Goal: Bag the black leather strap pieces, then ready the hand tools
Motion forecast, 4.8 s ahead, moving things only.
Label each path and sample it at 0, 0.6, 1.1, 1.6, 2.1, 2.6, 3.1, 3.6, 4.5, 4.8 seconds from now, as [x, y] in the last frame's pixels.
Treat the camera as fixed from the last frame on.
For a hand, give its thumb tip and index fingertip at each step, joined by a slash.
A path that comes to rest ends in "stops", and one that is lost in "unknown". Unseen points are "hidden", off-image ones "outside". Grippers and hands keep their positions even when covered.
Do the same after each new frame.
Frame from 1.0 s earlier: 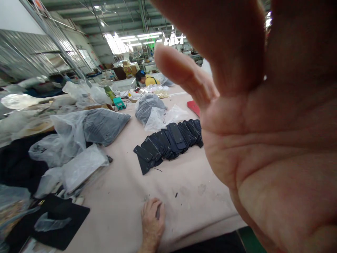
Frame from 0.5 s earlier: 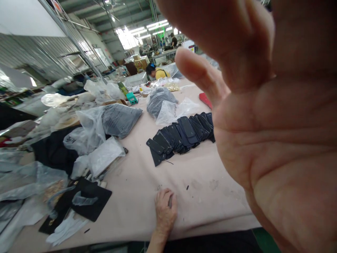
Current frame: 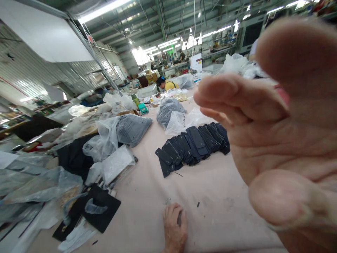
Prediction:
pile of black leather strap pieces: [195, 143] [195, 143] [195, 143] [195, 143] [195, 143] [195, 143] [195, 143] [194, 140] [196, 140] [203, 142]
left hand: [181, 213]/[184, 211] [166, 163]/[160, 164] [164, 161]/[159, 159] [165, 166]/[159, 167] [172, 160]/[164, 160] [158, 167]/[157, 163] [161, 166]/[157, 160] [172, 141]/[169, 140] [199, 126]/[196, 130] [202, 131]/[199, 133]

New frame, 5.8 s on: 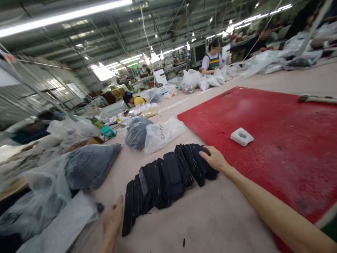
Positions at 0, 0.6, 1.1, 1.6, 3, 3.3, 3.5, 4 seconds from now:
pile of black leather strap pieces: [170, 177] [172, 178] [186, 185] [193, 196] [175, 199] stops
translucent plastic bag with black lettering: [162, 134] [162, 134] [162, 134] [162, 134] [157, 142] [144, 168] [140, 198] hidden
right hand: [203, 153]/[204, 148] [166, 155]/[173, 150] [177, 163]/[183, 163] [186, 151]/[190, 148] [145, 154]/[147, 145] [113, 223]/[116, 196] outside/[113, 247] [173, 208]/[171, 194]

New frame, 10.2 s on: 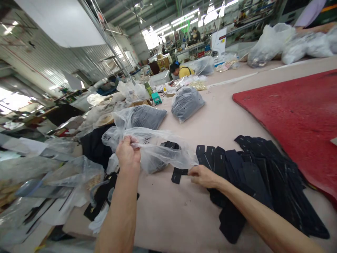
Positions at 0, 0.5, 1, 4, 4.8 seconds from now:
pile of black leather strap pieces: [255, 181] [255, 181] [248, 175] [240, 175] [235, 175]
translucent plastic bag with black lettering: [155, 148] [156, 158] [178, 162] stops
single black leather strap piece: [180, 174] [190, 180] hidden hidden hidden
left hand: [131, 136]/[128, 138] [132, 155]/[131, 157] unknown
right hand: [193, 178]/[189, 176] [182, 176]/[179, 170] [215, 172]/[211, 167] [266, 172]/[267, 172] [239, 169]/[245, 166]

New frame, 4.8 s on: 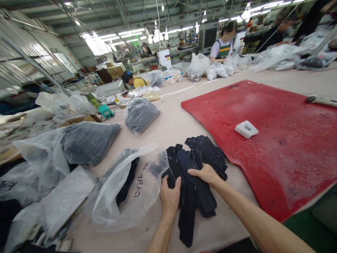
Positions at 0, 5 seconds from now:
pile of black leather strap pieces: [192, 176] [208, 166]
right hand: [189, 171]/[195, 165] [178, 169]/[177, 165]

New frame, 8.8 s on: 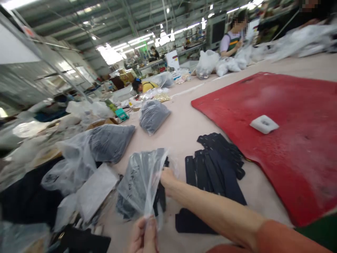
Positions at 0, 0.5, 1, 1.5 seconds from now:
pile of black leather strap pieces: [216, 172] [215, 165] [215, 169] [212, 168]
thin stack of black leather straps: [192, 222] [205, 219] [207, 223] [194, 181]

